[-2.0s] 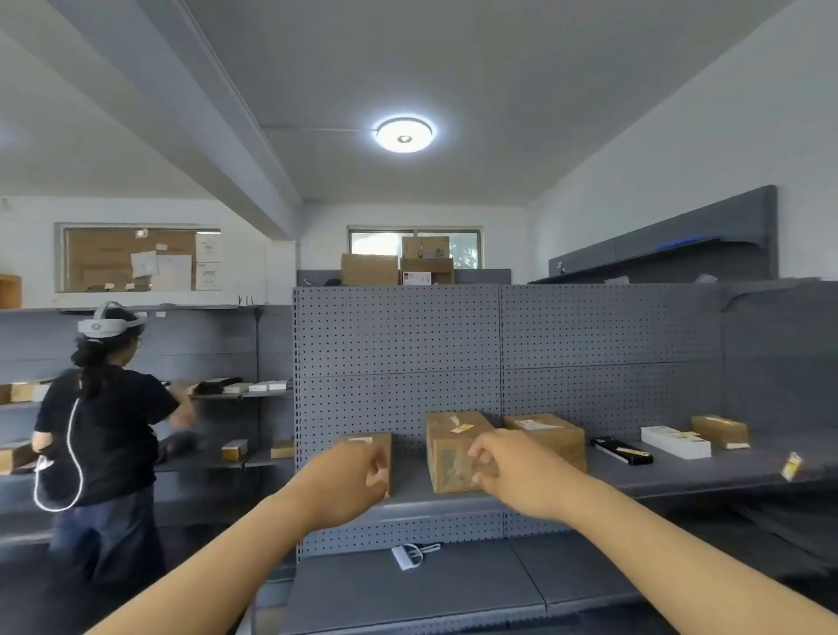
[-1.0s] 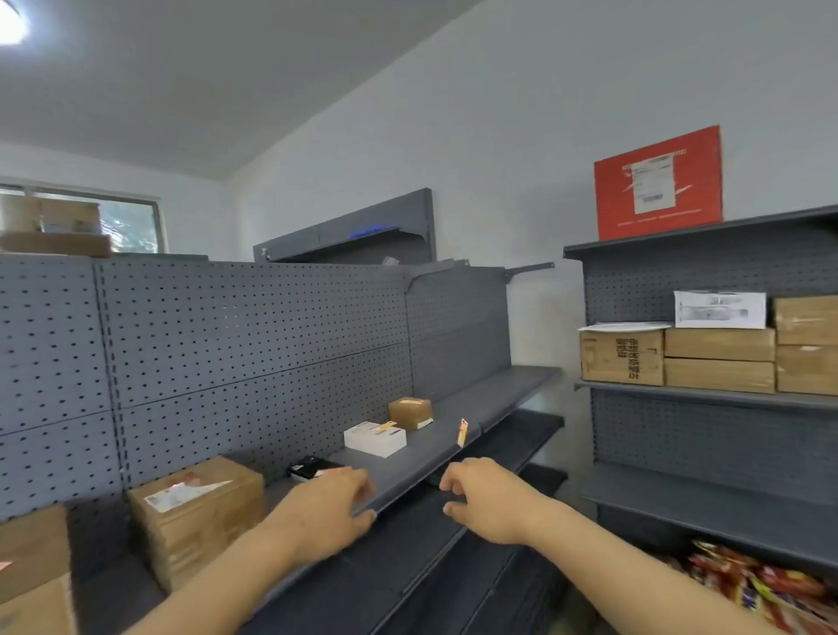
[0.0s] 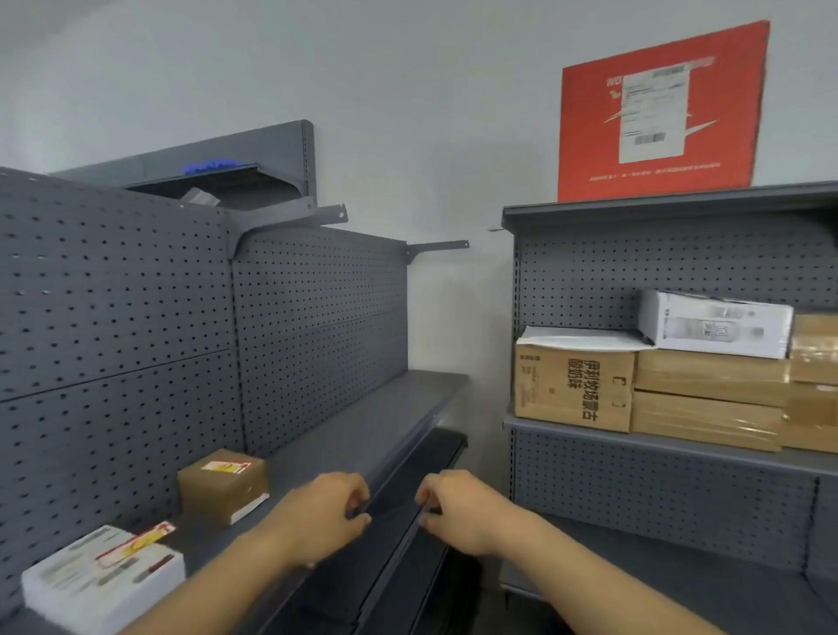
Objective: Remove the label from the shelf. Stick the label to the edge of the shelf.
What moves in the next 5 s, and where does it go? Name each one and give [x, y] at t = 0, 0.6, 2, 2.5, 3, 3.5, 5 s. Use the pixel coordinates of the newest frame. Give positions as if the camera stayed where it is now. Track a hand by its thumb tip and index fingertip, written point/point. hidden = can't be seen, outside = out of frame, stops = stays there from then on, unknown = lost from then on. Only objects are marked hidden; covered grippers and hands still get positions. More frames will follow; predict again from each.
red and yellow label marked A: [315, 532] [315, 532] [246, 549] outside hidden hidden hidden
left hand: [376, 512]/[373, 498] [324, 466]/[319, 458] [223, 539]/[201, 534] outside unknown
right hand: [418, 511]/[417, 492] [336, 484]/[331, 476] [246, 529]/[244, 532] outside unknown

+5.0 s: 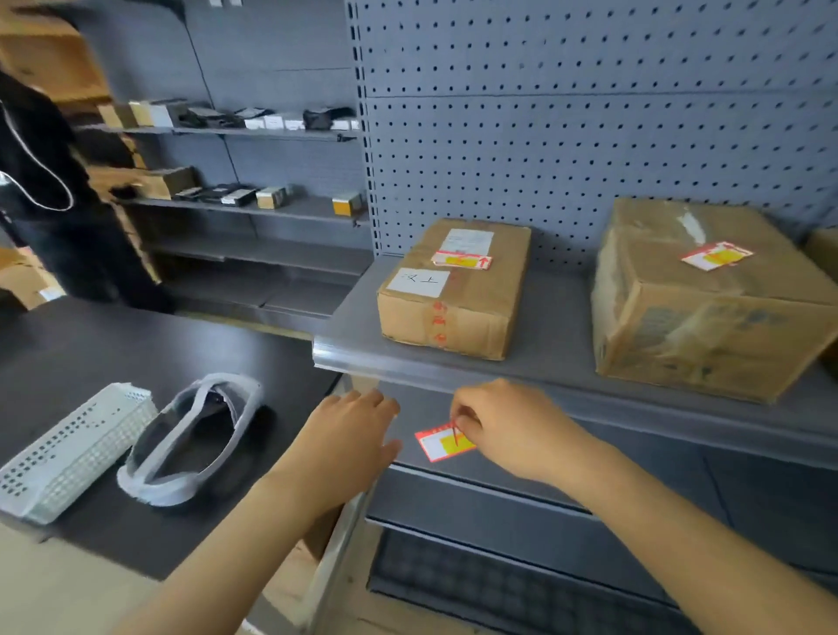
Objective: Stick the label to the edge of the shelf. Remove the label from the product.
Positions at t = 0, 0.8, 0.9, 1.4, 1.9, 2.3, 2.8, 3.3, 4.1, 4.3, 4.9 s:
red and yellow label marked A: [446, 441] [466, 354] [464, 354] [441, 371] stops
left hand: [408, 430]/[404, 402] [402, 396]/[414, 384] [404, 393]/[419, 384] [419, 381]/[436, 360] [469, 391]/[483, 372] [695, 472]/[720, 441] outside outside outside outside outside
right hand: [458, 411]/[454, 421] [482, 339]/[472, 340] [478, 338]/[468, 341] [447, 352]/[436, 348] [504, 379]/[494, 364] [714, 504]/[718, 476] outside outside outside outside outside

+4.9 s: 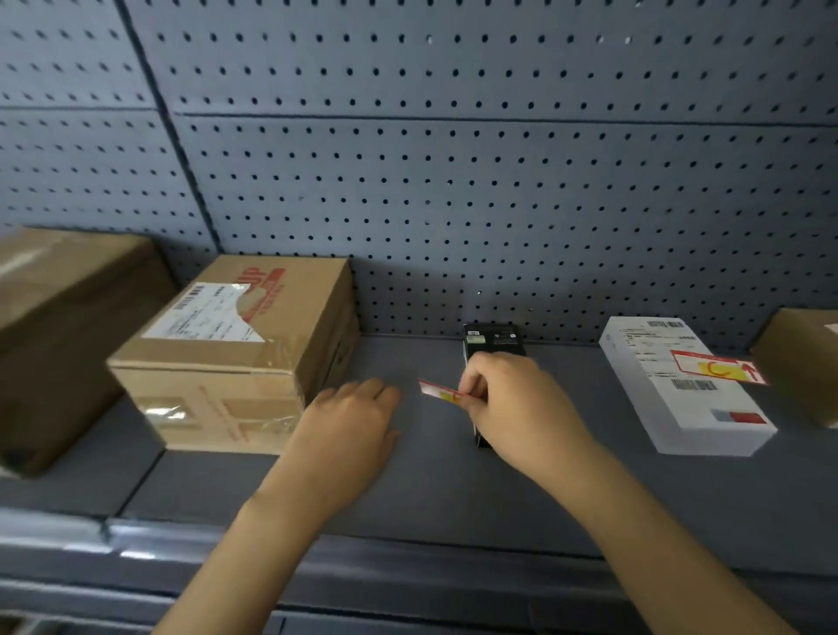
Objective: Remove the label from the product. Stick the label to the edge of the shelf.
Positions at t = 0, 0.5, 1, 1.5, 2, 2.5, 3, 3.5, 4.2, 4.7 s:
red and yellow label marked B: [444, 393] [76, 602] outside outside outside outside outside outside outside outside
left hand: [375, 468]/[380, 431] outside unknown
right hand: [464, 391]/[460, 393] [102, 578]/[91, 580] outside outside outside outside outside outside outside outside

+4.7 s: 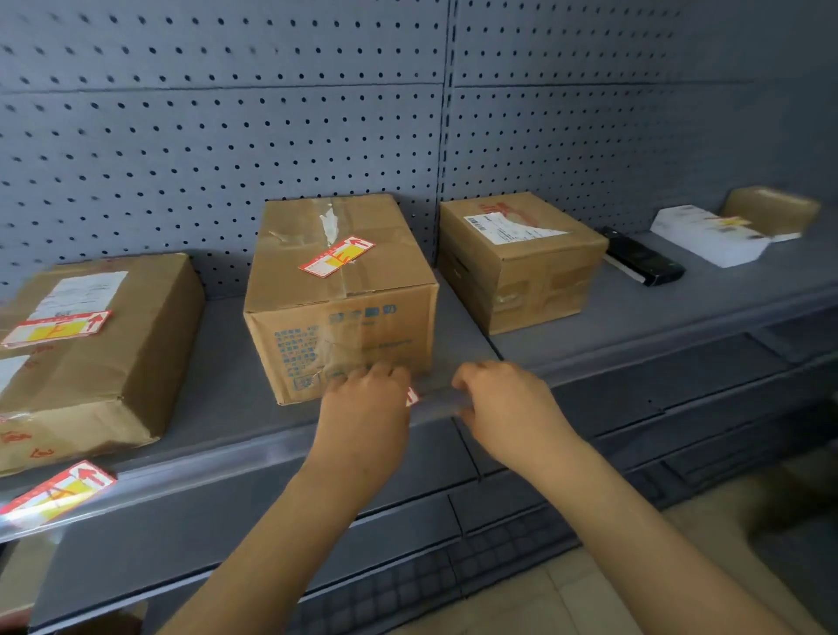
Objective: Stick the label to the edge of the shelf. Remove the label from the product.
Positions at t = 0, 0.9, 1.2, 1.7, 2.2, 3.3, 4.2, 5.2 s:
red and yellow label marked C: [731, 221] [731, 221] [731, 221] [731, 221] [733, 218] [705, 233] [581, 324] [571, 351]
left hand: [396, 412]/[401, 391] outside outside [812, 262]/[810, 246] [746, 221]/[739, 208] [720, 222]/[711, 212] [604, 314]/[589, 299] [564, 353]/[564, 352]
right hand: [457, 395]/[453, 378] outside outside outside [777, 213]/[768, 212] [743, 210]/[730, 209] [628, 299]/[616, 300] [616, 320]/[604, 324]

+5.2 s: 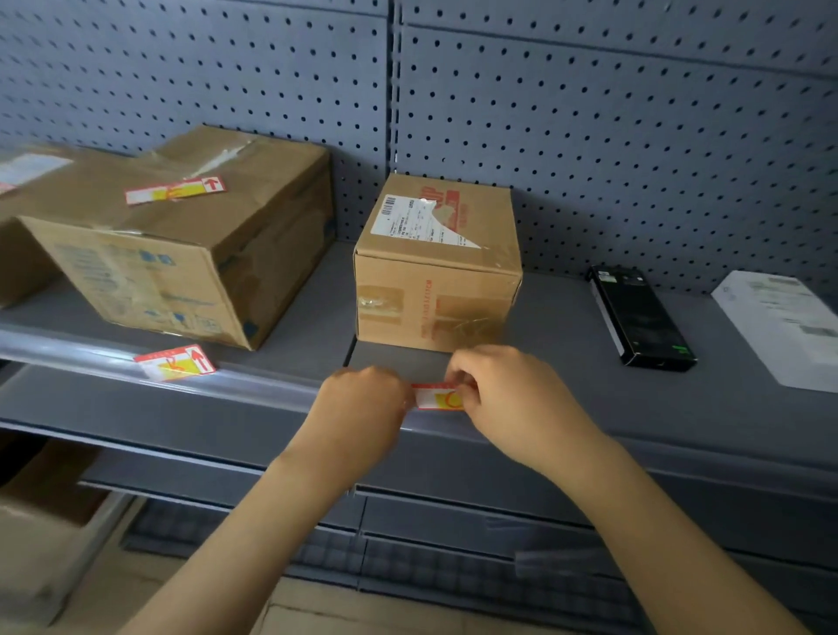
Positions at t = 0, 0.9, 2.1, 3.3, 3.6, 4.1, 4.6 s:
red and yellow label marked C: [440, 397] [427, 416] hidden hidden hidden [455, 410] [455, 410]
red and yellow label marked D: outside outside outside outside outside [777, 344] [755, 438]
left hand: [393, 392]/[408, 392] [407, 393]/[419, 376] outside outside outside [698, 354]/[702, 338] [685, 434]/[679, 434]
right hand: [463, 380]/[444, 378] [449, 396]/[438, 375] outside outside outside [785, 342]/[763, 329] [767, 422]/[737, 421]

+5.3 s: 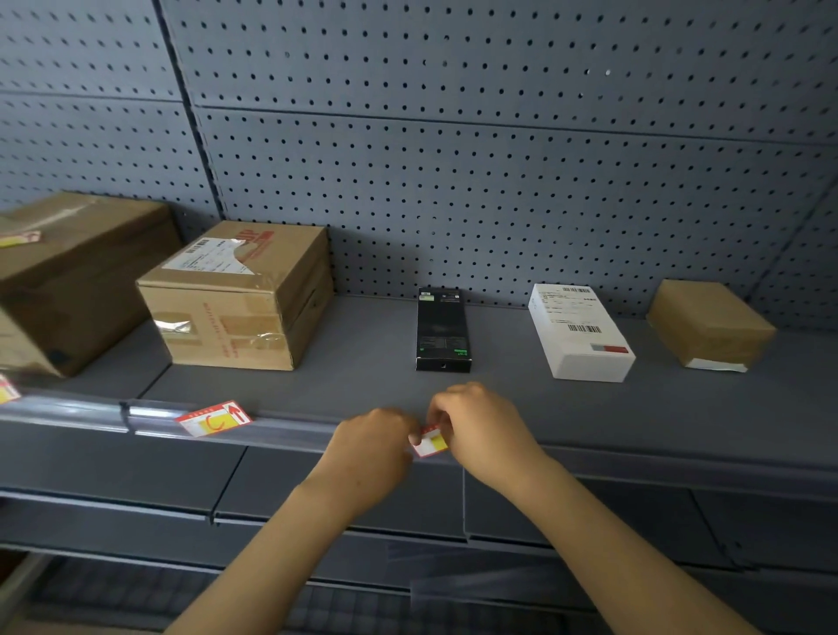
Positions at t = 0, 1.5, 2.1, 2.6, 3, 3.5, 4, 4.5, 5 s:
red and yellow label marked D: [429, 443] hidden hidden hidden [445, 428] stops
red and yellow label marked E: [18, 238] [18, 238] [16, 251] [5, 243] outside [128, 320] [375, 526] [645, 547] [720, 483]
left hand: [405, 437]/[422, 428] outside outside outside outside [49, 293]/[83, 281] [299, 493]/[327, 470] [582, 488]/[582, 463] [644, 461]/[646, 456]
right hand: [431, 422]/[431, 415] outside outside outside/[12, 228] outside [86, 309]/[96, 314] [364, 580]/[377, 566] [706, 595]/[707, 579] [804, 506]/[789, 488]

